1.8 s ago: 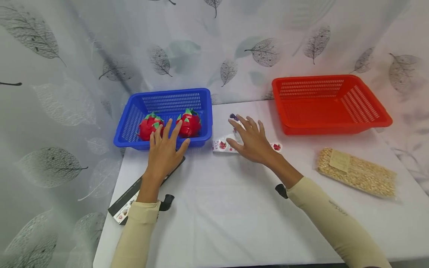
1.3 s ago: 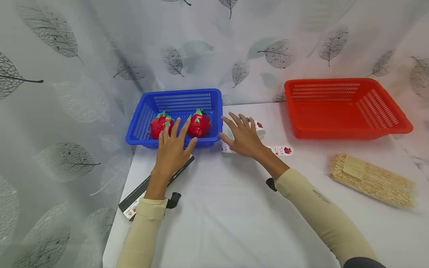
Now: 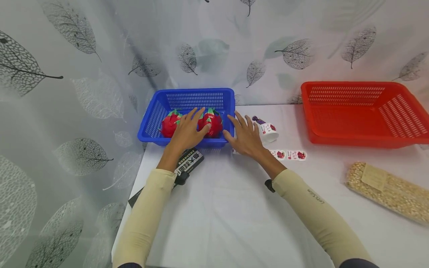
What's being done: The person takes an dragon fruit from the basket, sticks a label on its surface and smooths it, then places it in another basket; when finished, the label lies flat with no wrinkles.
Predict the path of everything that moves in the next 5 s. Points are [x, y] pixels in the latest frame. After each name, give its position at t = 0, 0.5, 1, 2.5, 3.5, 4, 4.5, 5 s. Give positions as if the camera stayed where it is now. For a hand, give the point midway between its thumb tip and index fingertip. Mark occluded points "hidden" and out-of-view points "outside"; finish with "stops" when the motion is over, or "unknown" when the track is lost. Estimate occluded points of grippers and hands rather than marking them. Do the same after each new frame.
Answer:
red dragon fruit with green tips: [210, 124] [210, 124] [212, 125] [213, 124] [211, 116] [211, 116] [229, 136] [252, 165]
left hand: [209, 117] [213, 114] [217, 118] [220, 121] [217, 113] [219, 115] [237, 137] [261, 170]

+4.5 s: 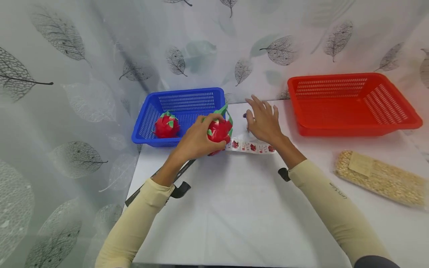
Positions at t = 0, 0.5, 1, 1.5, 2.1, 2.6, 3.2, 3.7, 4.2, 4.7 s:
red dragon fruit with green tips: [219, 132] [242, 160] [244, 164] [248, 168] [247, 167] [242, 168] stops
white printed fruit label: [267, 149] [267, 149] [267, 149] hidden hidden hidden [290, 143] [284, 143] stops
left hand: [225, 133] [250, 163] [252, 168] [256, 173] [256, 169] [231, 149] [226, 158] unknown
right hand: [248, 106] [270, 116] [277, 122] [277, 125] [280, 128] [283, 131] [289, 142] [283, 145] stops

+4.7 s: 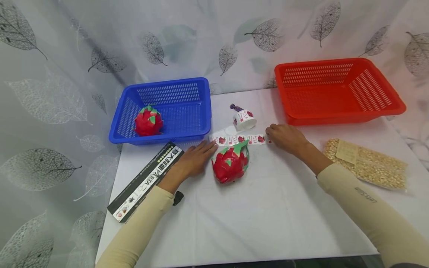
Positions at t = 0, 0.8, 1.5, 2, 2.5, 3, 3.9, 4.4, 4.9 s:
white printed fruit label: [269, 138] [278, 137] [289, 137] [297, 136] [277, 140] [248, 161] [236, 168] stops
left hand: [212, 153] [213, 153] [214, 153] [214, 153] [214, 153] [213, 152] [232, 165] stops
right hand: [273, 138] [281, 138] [292, 137] [305, 135] [288, 140] [260, 156] [246, 163] [245, 162] [242, 160]

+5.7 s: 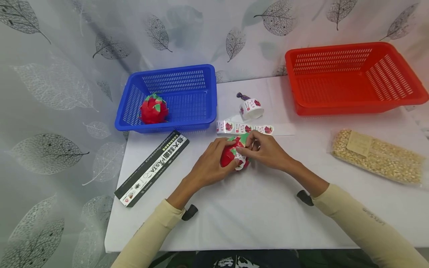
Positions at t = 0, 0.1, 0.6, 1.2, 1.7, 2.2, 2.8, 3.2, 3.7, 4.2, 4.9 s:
red dragon fruit with green tips: [235, 154] [235, 154] [236, 154] [237, 153] [237, 153] [237, 154] [238, 153] [233, 153] [232, 155] [254, 147] [340, 83]
left hand: [238, 151] [238, 152] [240, 154] [239, 154] [239, 154] [239, 154] [238, 155] [234, 156] [212, 142] [216, 123] [296, 101]
right hand: [246, 150] [246, 149] [248, 150] [248, 154] [249, 152] [250, 149] [237, 148] [231, 150] [225, 154] [252, 148] [342, 78]

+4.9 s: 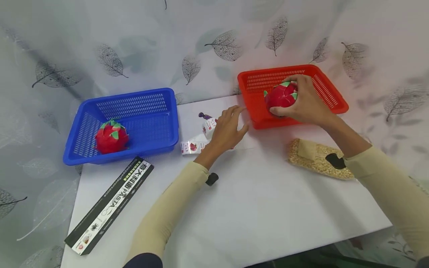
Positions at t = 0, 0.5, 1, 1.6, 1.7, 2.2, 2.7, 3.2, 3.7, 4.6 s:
red dragon fruit with green tips: [282, 99] [274, 94] [266, 102] [265, 106] stops
left hand: [249, 116] [261, 114] [260, 113] [260, 113] [260, 113] [260, 112] [260, 112] [259, 112] [259, 112] [234, 116]
right hand: [281, 95] [273, 91] [263, 103] [262, 106] [264, 106] [264, 106] [264, 106] [262, 107] [262, 106] [261, 90]

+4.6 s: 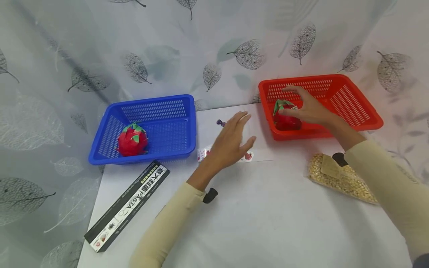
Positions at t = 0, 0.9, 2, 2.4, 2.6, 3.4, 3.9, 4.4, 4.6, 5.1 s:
red dragon fruit with green tips: [132, 141] [132, 141] [132, 138] [134, 138] [135, 138] [130, 128] [152, 149] [192, 187] [203, 193] [212, 192]
left hand: [253, 126] [181, 151] [133, 129] [137, 130] [137, 130] [131, 117] [154, 142] [193, 186] [203, 192] [211, 187]
right hand: [283, 100] [222, 140] [190, 129] stops

